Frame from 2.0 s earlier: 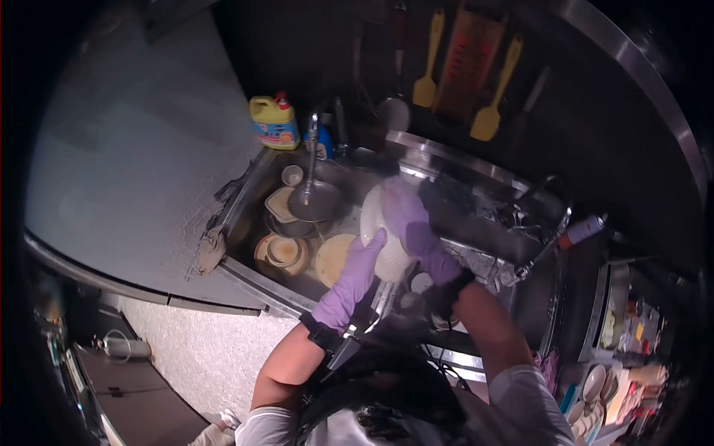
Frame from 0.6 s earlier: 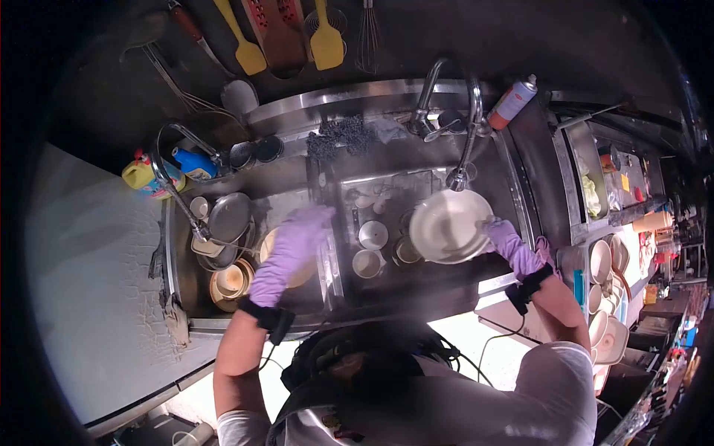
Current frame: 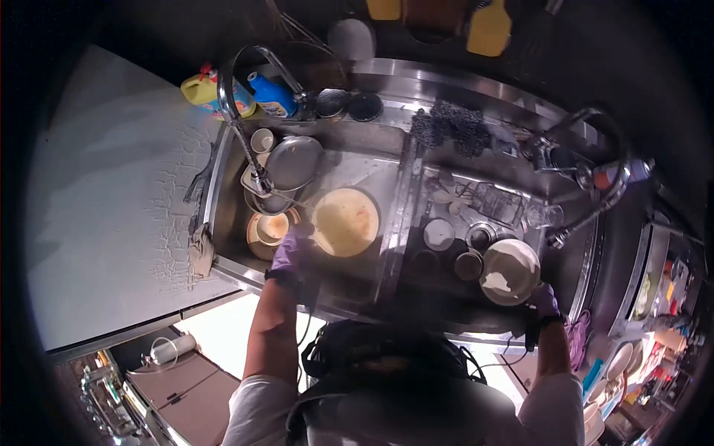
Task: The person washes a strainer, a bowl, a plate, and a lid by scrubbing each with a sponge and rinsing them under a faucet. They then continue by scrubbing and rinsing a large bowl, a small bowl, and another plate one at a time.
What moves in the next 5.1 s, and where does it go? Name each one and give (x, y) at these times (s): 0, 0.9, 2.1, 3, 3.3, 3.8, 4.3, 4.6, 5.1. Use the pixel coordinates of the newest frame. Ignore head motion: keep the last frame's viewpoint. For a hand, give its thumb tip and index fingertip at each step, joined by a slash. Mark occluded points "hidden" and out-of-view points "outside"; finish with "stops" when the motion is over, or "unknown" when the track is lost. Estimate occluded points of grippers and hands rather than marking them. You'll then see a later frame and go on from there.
large cream ceramic bowl: (345, 222) (343, 219) (300, 225) (330, 213) (315, 210) (326, 221) (337, 204) (318, 201) (329, 216)
blue and red sponge: (527, 273) (481, 254) (219, 163) (325, 205) (341, 220) (298, 172) (282, 201) (288, 239) (312, 179)
left hand: (309, 237)/(312, 229) (323, 240)/(321, 232) (283, 230)/(282, 222) (289, 223)/(296, 210) (270, 218)/(282, 211) (293, 237)/(294, 213) (281, 219)/(308, 206) (261, 220)/(295, 210) (276, 224)/(299, 213)
right hand: (530, 287)/(528, 286) (482, 255)/(482, 247) (208, 164)/(214, 154) (316, 211)/(312, 190) (352, 224)/(333, 209) (314, 204)/(290, 188) (288, 216)/(280, 195) (302, 259)/(287, 249) (314, 191)/(309, 180)

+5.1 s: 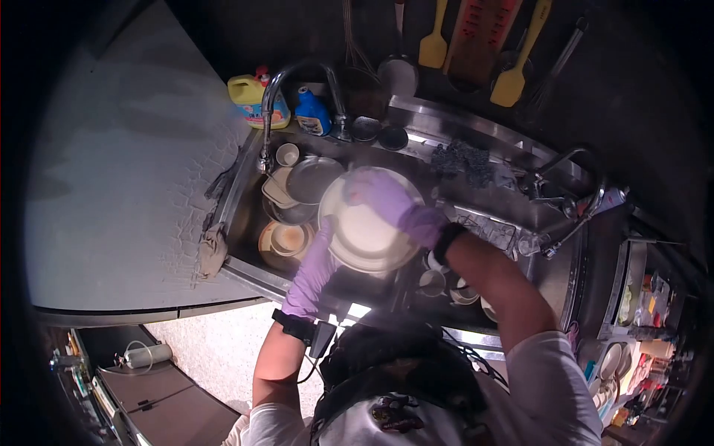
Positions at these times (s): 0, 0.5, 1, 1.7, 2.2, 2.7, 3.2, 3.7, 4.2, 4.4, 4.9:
large cream ceramic bowl: (371, 220) (375, 223) (363, 207) (348, 224) (368, 225) (355, 212) (361, 213) (368, 221) (382, 208) (421, 221) (506, 293)
blue and red sponge: (357, 187) (341, 209) (349, 236) (384, 227) (406, 174) (379, 197) (386, 172) (401, 178) (416, 187) (475, 230) (525, 317)
left hand: (325, 220)/(342, 215) (323, 220)/(343, 218) (325, 214)/(337, 211) (305, 216)/(324, 217) (342, 220)/(347, 212) (333, 214)/(333, 205) (338, 213)/(336, 203) (335, 207)/(344, 201) (388, 228)/(385, 220) (420, 266)/(438, 250) (448, 270)/(459, 260)
right hand: (358, 197)/(354, 188) (353, 226)/(335, 216) (353, 261)/(346, 240) (382, 248)/(371, 233) (400, 192)/(395, 174) (377, 218)/(373, 194) (386, 181)/(383, 165) (401, 191)/(399, 168) (414, 192)/(416, 175) (475, 219)/(456, 221) (524, 310)/(519, 309)

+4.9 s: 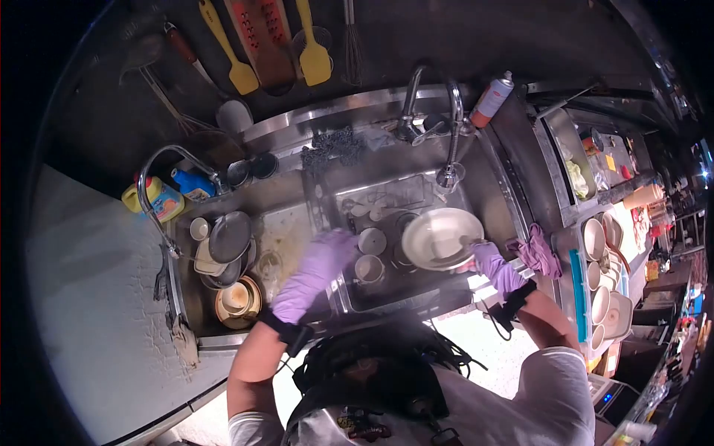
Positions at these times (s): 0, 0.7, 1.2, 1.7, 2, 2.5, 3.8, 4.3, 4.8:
small white cup-like bowl: (200, 229) (200, 229) (200, 229) (200, 229) (200, 229) (203, 248) (285, 247) (283, 272) (287, 279)
blue and red sponge: (471, 250) (465, 239) (461, 232) (391, 236) (376, 237) (300, 227) (282, 243) (266, 252) hidden
left hand: (351, 254)/(357, 239) (225, 305)/(226, 296) (197, 273)/(197, 272) (202, 237)/(202, 233) (187, 240)/(188, 236) (187, 258)/(183, 252) (265, 265)/(265, 260) (243, 261)/(247, 253) (244, 266)/(260, 266)
right hand: (464, 245)/(461, 246) (478, 258)/(482, 254) (459, 229)/(456, 228) (392, 243)/(392, 229) (376, 240)/(379, 233) (301, 232)/(308, 219) (279, 229)/(263, 238) (254, 256)/(254, 256) (264, 281)/(255, 277)

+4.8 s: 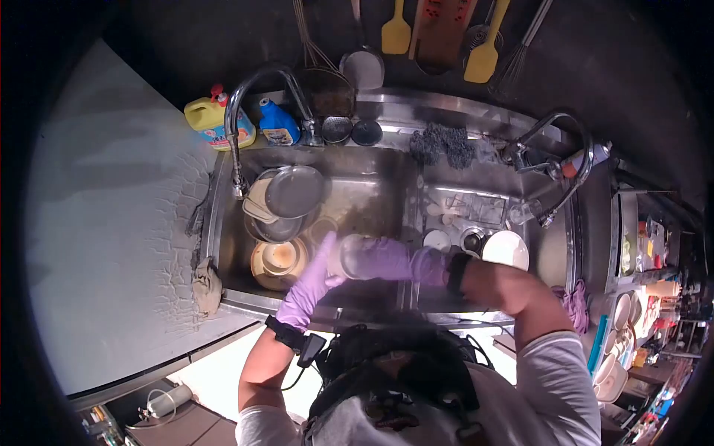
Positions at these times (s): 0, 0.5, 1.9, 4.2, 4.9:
small white cup-like bowl: (351, 256) (425, 221) hidden hidden hidden
round metal plate: (295, 192) (295, 192) (273, 205) (327, 216) (321, 232)
blue and red sponge: hidden hidden (427, 234) (338, 186) (323, 255)
left hand: (328, 235)/(342, 239) (411, 244)/(412, 207) (249, 217)/(251, 215) (320, 257)/(307, 225) (299, 257)/(292, 233)
right hand: (354, 260)/(345, 253) (435, 219)/(428, 217) (437, 232)/(435, 228) (339, 218)/(328, 195) (333, 273)/(320, 256)

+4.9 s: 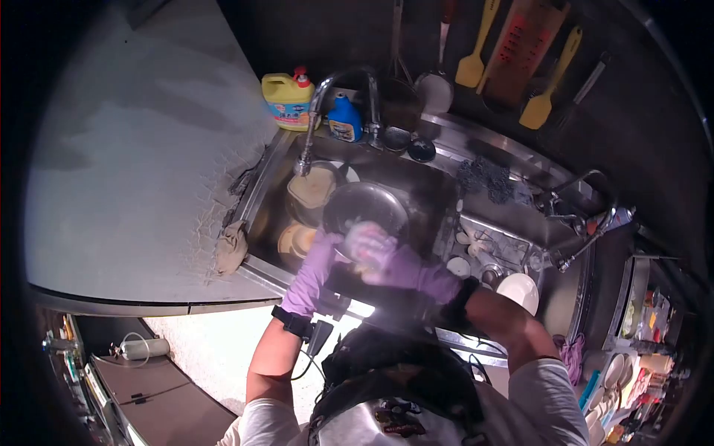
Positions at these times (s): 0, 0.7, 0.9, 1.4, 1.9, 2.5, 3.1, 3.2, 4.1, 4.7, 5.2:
round metal plate: (365, 223) (372, 228) (380, 216) (380, 214) (404, 203) (483, 250) (475, 254) stops
square cream plastic lid: (311, 187) (311, 187) (311, 187) (311, 187) (311, 187) (311, 187) (311, 187) (311, 187) (302, 214) (365, 200) (371, 204)
blue and red sponge: (364, 242) (398, 186) (368, 205) (374, 204) (425, 252) (495, 258) (467, 247) (468, 247) (465, 229) (395, 185) (408, 185)
left hand: (339, 239)/(338, 217) (357, 230)/(362, 224) (358, 226)/(368, 217) (357, 220)/(368, 213) (378, 218)/(391, 214) (293, 221)/(297, 220) (303, 208)/(296, 206) (301, 209)/(296, 207) (288, 197)/(281, 198) (366, 189)/(366, 177) (360, 180)/(361, 177)
right hand: (368, 261)/(360, 243) (394, 207)/(391, 200) (370, 229)/(367, 207) (376, 222)/(375, 198) (436, 237)/(432, 236) (494, 251)/(494, 255) (462, 242)/(463, 253) (463, 243)/(464, 253) (470, 232)/(469, 226) (401, 199)/(403, 176) (397, 189)/(405, 156)

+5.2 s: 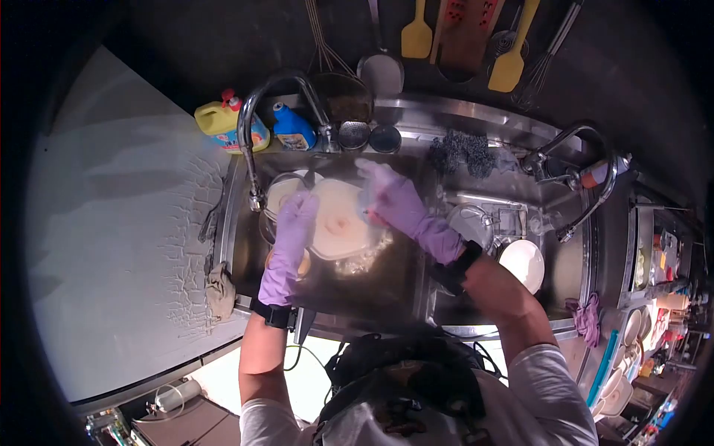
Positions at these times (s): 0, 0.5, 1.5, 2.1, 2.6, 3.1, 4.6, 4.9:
square cream plastic lid: (339, 221) (340, 219) (346, 215) (349, 217) (338, 209) (362, 226) (462, 212) (462, 212)
square cream plastic lid: (283, 198) (283, 198) (283, 198) (283, 198) (283, 198) (283, 198) (283, 198) (298, 209)
blue and red sponge: (371, 196) (368, 208) (359, 206) (369, 190) (374, 212) (346, 196) (462, 241) (459, 231)
left hand: (318, 204)/(318, 198) (312, 201)/(317, 199) (323, 206)/(335, 201) (318, 215)/(328, 207) (306, 212)/(328, 206) (335, 221)/(347, 213) (286, 221)/(288, 219) (284, 228)/(288, 227)
right hand: (361, 204)/(360, 164) (365, 204)/(368, 192) (351, 227)/(350, 205) (361, 198)/(363, 176) (365, 225)/(366, 218) (351, 215)/(345, 195) (462, 229)/(458, 237) (460, 227)/(459, 230)

